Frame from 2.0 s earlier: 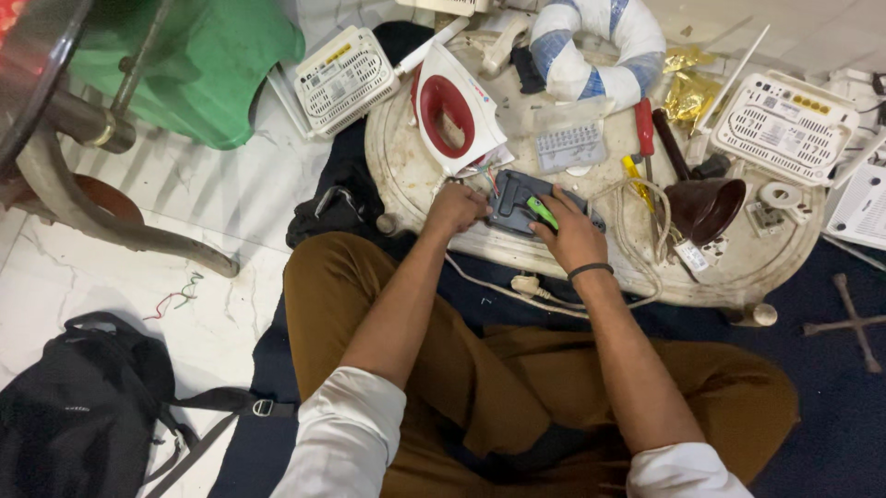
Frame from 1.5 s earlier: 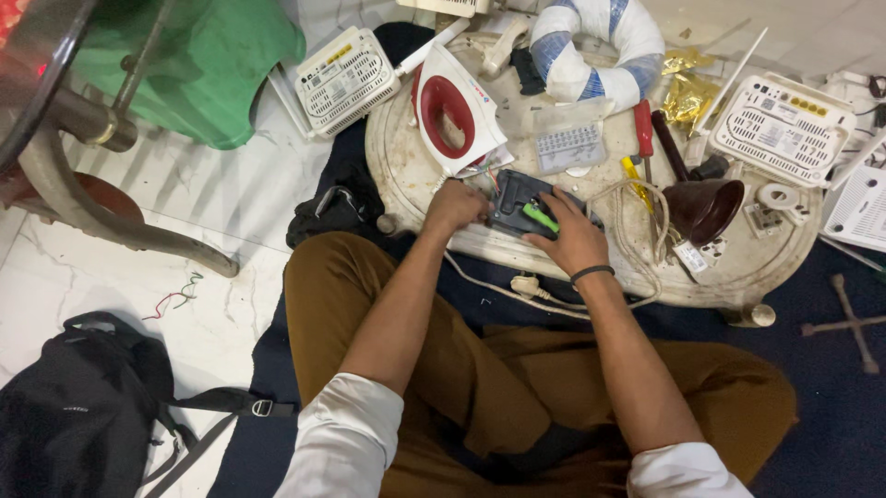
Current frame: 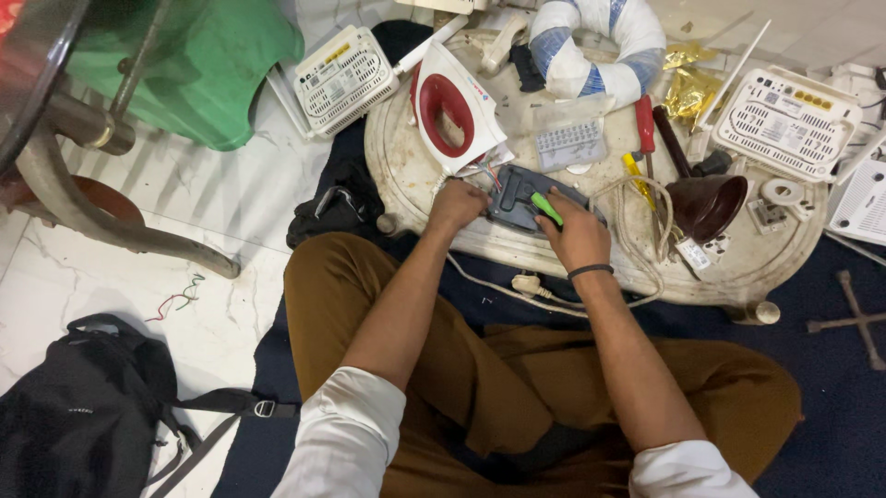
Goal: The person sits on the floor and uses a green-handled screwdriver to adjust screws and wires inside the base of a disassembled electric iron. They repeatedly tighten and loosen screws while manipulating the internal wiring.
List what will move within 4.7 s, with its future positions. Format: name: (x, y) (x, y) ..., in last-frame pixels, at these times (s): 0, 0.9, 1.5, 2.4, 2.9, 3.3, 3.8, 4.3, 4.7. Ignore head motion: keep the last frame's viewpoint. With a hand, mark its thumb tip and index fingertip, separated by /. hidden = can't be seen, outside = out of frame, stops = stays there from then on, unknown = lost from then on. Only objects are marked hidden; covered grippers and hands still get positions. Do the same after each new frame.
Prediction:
green-handled screwdriver: (545, 208) (542, 208) (555, 177) (532, 190) (530, 188) (518, 196) (514, 202) stops
left hand: (489, 200)/(485, 201) (492, 216)/(496, 197) (492, 217)/(501, 200) (494, 218)/(500, 201) (494, 217)/(500, 200) (493, 216)/(500, 201) (492, 214)/(499, 202) (491, 212)/(498, 203) (515, 194)/(520, 180)
right hand: (539, 218)/(548, 195) (537, 219)/(544, 195) (540, 182)/(535, 186) (521, 194)/(521, 190) (515, 192)/(521, 190) (506, 199)/(516, 200) (494, 204)/(519, 195) (489, 206)/(515, 202) (499, 209)/(514, 194)

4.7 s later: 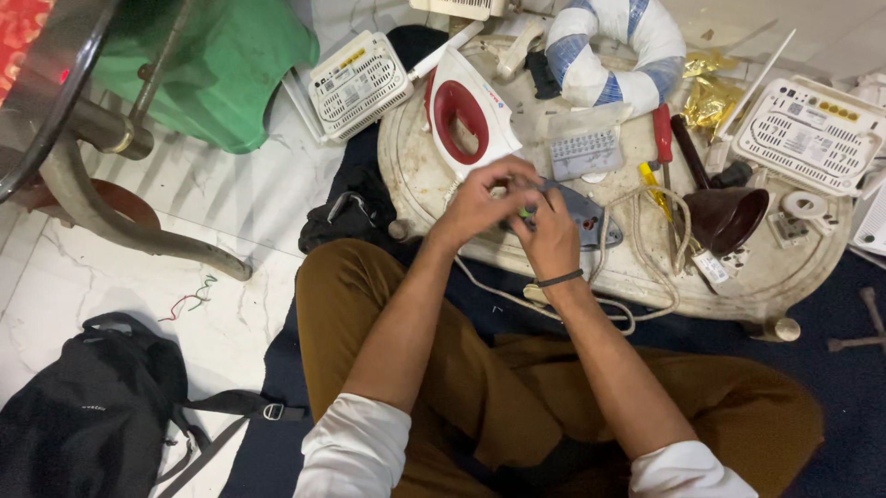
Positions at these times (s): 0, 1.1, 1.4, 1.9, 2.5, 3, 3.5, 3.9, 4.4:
green-handled screwdriver: (526, 212) (528, 202) (531, 202) (529, 194) (530, 201) (536, 203) (540, 207) (533, 197) (534, 199)
left hand: (527, 201)/(532, 188) (526, 200)/(541, 186) (537, 209)/(551, 181) (527, 201)/(542, 185) (528, 201)/(534, 191) (532, 199)/(538, 187) stops

